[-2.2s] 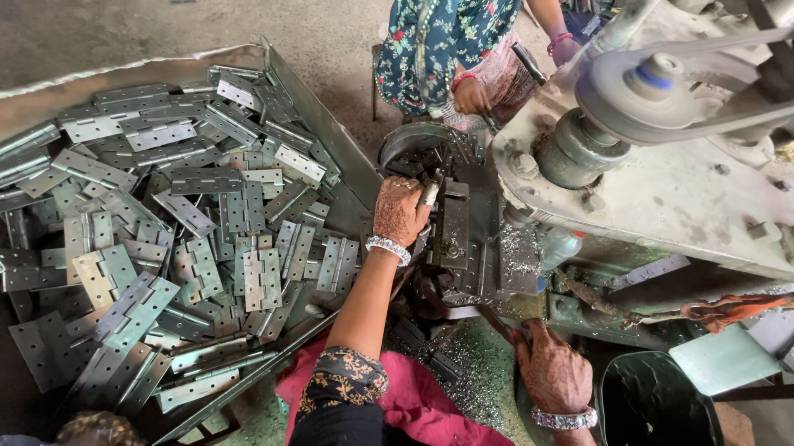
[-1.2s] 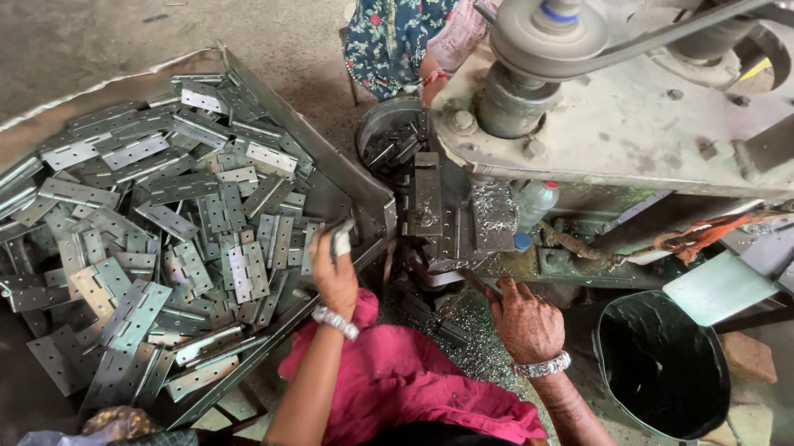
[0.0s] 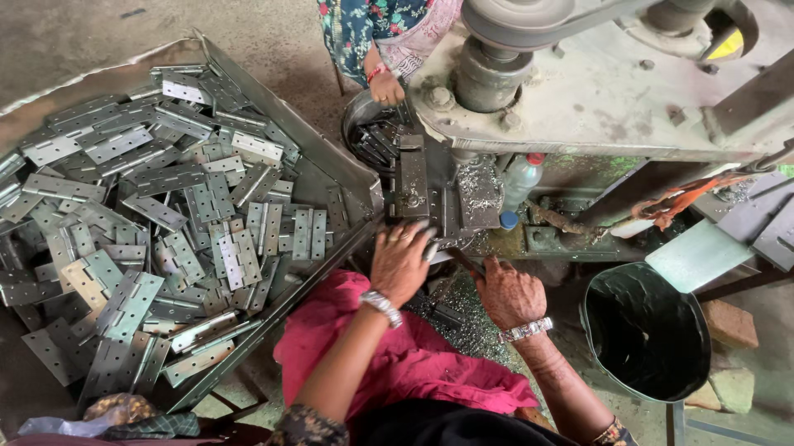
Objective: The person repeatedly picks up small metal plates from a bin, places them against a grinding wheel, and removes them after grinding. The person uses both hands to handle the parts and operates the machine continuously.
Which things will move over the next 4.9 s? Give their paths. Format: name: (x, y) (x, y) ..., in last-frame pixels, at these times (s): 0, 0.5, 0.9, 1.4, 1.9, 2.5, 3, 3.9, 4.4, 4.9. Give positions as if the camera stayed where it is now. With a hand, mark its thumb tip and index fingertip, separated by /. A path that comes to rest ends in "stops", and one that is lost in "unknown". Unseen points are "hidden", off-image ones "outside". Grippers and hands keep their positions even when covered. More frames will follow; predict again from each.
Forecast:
metal machine lever: (469, 265) (469, 266) (471, 272) (477, 291) (477, 303) (478, 289) (479, 301) (466, 271) (461, 275) (468, 279)
steel hinge: (419, 238) (428, 209) (433, 197) (434, 182) (433, 182) (433, 169) (435, 160) hidden hidden hidden
steel hinge: (310, 234) (310, 234) (310, 234) (310, 234) (310, 234) (310, 234) (310, 234) (286, 221) (274, 214) (431, 230)
left hand: (433, 248)/(426, 232) (449, 233)/(433, 217) (450, 226)/(432, 208) (451, 211)/(437, 190) (438, 216)/(432, 197) (439, 203)/(432, 191) (442, 193)/(434, 179) (306, 244)/(295, 244) (296, 235)/(282, 225) (413, 235)/(420, 219)
right hand: (476, 276)/(491, 269) (473, 283)/(487, 266) (469, 292)/(487, 275) (474, 309)/(491, 310) (473, 309)/(489, 312) (472, 309)/(490, 310) (477, 308)/(491, 306) (466, 280)/(480, 268) (449, 295)/(468, 270) (462, 298)/(484, 278)

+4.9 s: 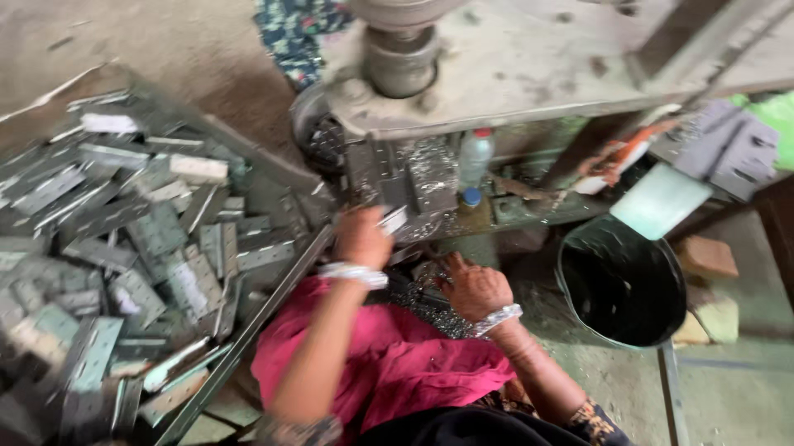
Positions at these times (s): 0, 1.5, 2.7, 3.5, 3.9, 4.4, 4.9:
metal machine lever: (440, 263) (438, 284) (440, 261) (451, 278) (450, 273) (454, 288) (458, 286)
steel hinge: (390, 222) (383, 172) (389, 219) (389, 178) (389, 169) (384, 157) (383, 156)
left hand: (378, 228)/(382, 211) (387, 201)/(382, 178) (405, 231)/(398, 211) (410, 207)/(394, 195) (412, 199)/(396, 187) (401, 195)/(394, 180) (403, 192)/(393, 173)
right hand: (437, 282)/(456, 259) (436, 299)/(450, 297) (449, 254)/(457, 246) (449, 296)/(465, 289) (453, 290)/(468, 291) (452, 295)/(466, 289) (455, 299)/(468, 292)

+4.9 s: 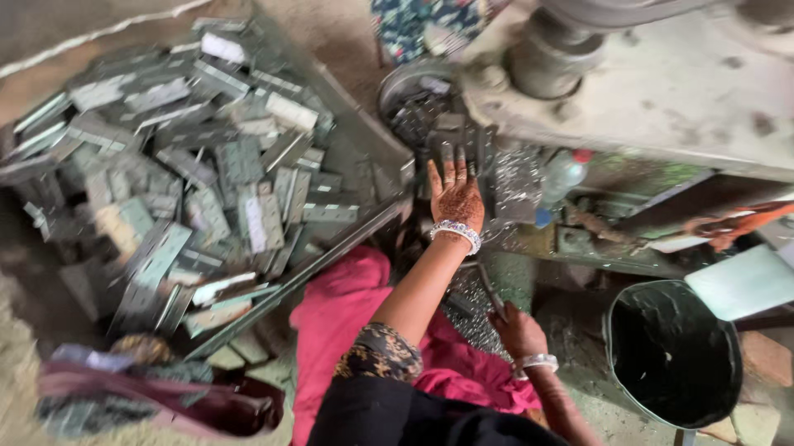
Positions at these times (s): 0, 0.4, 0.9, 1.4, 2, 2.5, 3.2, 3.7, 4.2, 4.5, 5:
metal machine lever: (494, 300) (502, 279) (498, 279) (467, 286) (482, 264) (491, 281) (491, 297) (492, 297) (496, 283) (494, 280) (493, 274)
steel hinge: hidden (349, 178) (349, 178) (455, 248) (467, 215) (461, 180) (467, 171) (468, 160) (471, 157) hidden hidden
left hand: (475, 192)/(470, 170) (365, 177)/(355, 169) (356, 183)/(340, 170) (459, 261)/(451, 253) (460, 215)/(453, 192) (468, 207)/(463, 195) (465, 196)/(458, 181) (467, 192)/(466, 168) (477, 207)/(464, 184) (477, 215)/(483, 198) (480, 223)/(470, 207)
right hand: (487, 312)/(502, 309) (515, 275)/(527, 262) (508, 278)/(515, 268) (461, 280)/(480, 247) (484, 275)/(504, 246) (484, 297)/(499, 291) (486, 308)/(504, 310) (489, 307)/(505, 306) (495, 303)/(511, 293) (490, 296)/(511, 286) (490, 295)/(512, 279)

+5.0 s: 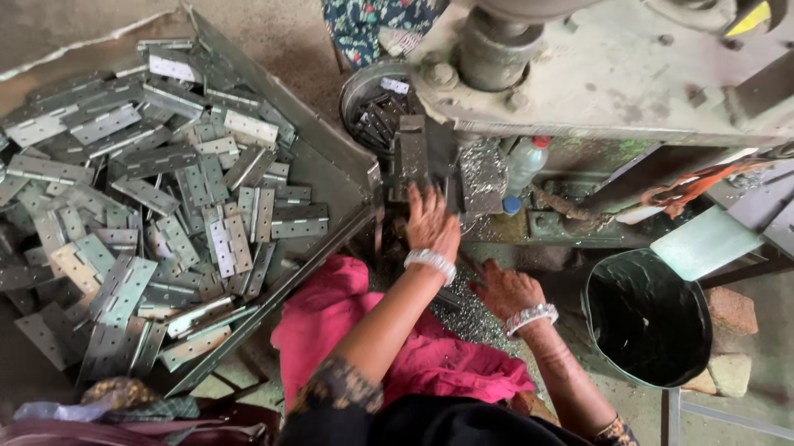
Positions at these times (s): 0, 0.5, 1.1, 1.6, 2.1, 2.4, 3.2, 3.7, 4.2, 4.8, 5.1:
metal machine lever: (473, 266) (477, 275) (476, 290) (478, 280) (476, 276) (485, 269) (469, 259) (470, 261) (477, 270) (477, 288) (476, 290)
steel hinge: (256, 213) (256, 213) (256, 213) (256, 213) (256, 213) (241, 191) (394, 220) (431, 182) (435, 165) (435, 154) (434, 146)
left hand: (453, 218)/(442, 203) (454, 208)/(435, 187) (452, 191)/(438, 173) (442, 188)/(434, 168) (432, 210)/(422, 192) (291, 170)/(252, 156) (389, 208)/(380, 197) (451, 210)/(437, 199) (443, 202)/(438, 186) (444, 188)/(440, 169) (445, 179)/(435, 161)
right hand: (472, 287)/(491, 269) (476, 293)/(491, 293) (472, 298)/(489, 300) (473, 294)/(491, 293) (492, 288)/(501, 270) (506, 265)/(515, 246) (484, 261)/(491, 252) (469, 277)/(489, 265) (473, 288)/(488, 287) (474, 300)/(488, 298) (475, 297)/(490, 294)

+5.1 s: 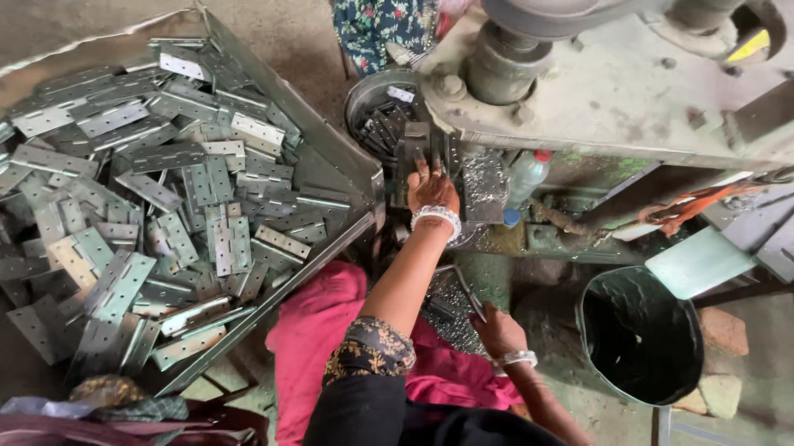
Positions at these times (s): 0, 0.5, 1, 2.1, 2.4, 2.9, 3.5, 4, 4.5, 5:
metal machine lever: (473, 300) (477, 277) (471, 273) (477, 280) (479, 285) (478, 290) (476, 284) (473, 281) (471, 300) (473, 277)
steel hinge: (282, 244) (282, 244) (282, 244) (282, 244) (282, 244) (282, 244) (302, 228) (450, 207) (438, 188) (438, 189)
left hand: (446, 188)/(438, 170) (450, 225)/(453, 206) (461, 221)/(447, 200) (446, 199)/(441, 190) (449, 201)/(444, 184) (380, 221)/(377, 213) (301, 225)/(285, 205) (465, 230)/(458, 211) (452, 222)/(443, 211) (453, 227)/(439, 214)
right hand: (472, 307)/(487, 305) (489, 264)/(507, 245) (479, 273)/(494, 260) (476, 302)/(490, 298) (477, 305)/(492, 302) (486, 291)/(508, 272) (487, 279)/(501, 263) (480, 284)/(495, 269) (468, 306)/(484, 302) (468, 292)/(491, 286)

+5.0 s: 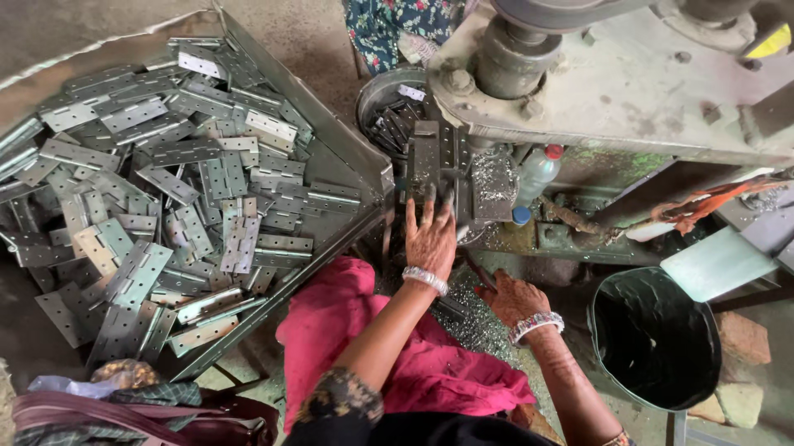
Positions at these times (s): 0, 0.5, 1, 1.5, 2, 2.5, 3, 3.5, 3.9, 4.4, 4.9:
metal machine lever: (481, 275) (482, 278) (483, 288) (488, 277) (483, 290) (482, 292) (488, 283) (482, 286) (482, 295) (482, 297) (478, 274)
steel hinge: (447, 186) (449, 167) hidden hidden hidden hidden hidden hidden hidden hidden hidden
left hand: (462, 225)/(448, 211) (462, 211)/(450, 190) (455, 218)/(448, 200) (459, 210)/(454, 200) (457, 212)/(454, 199) (452, 210)/(448, 192) (451, 207)/(452, 189) (451, 203)/(452, 190) (452, 191)/(449, 180) (455, 183)/(453, 167) (473, 205)/(471, 190)
right hand: (476, 290)/(500, 284) (477, 291)/(499, 284) (480, 297)/(498, 297) (481, 295)/(499, 297) (483, 298)/(500, 295) (482, 306)/(498, 305) (486, 298)/(503, 299) (481, 300)/(497, 296) (480, 303)/(496, 303) (479, 307)/(496, 303) (481, 292)/(497, 282)

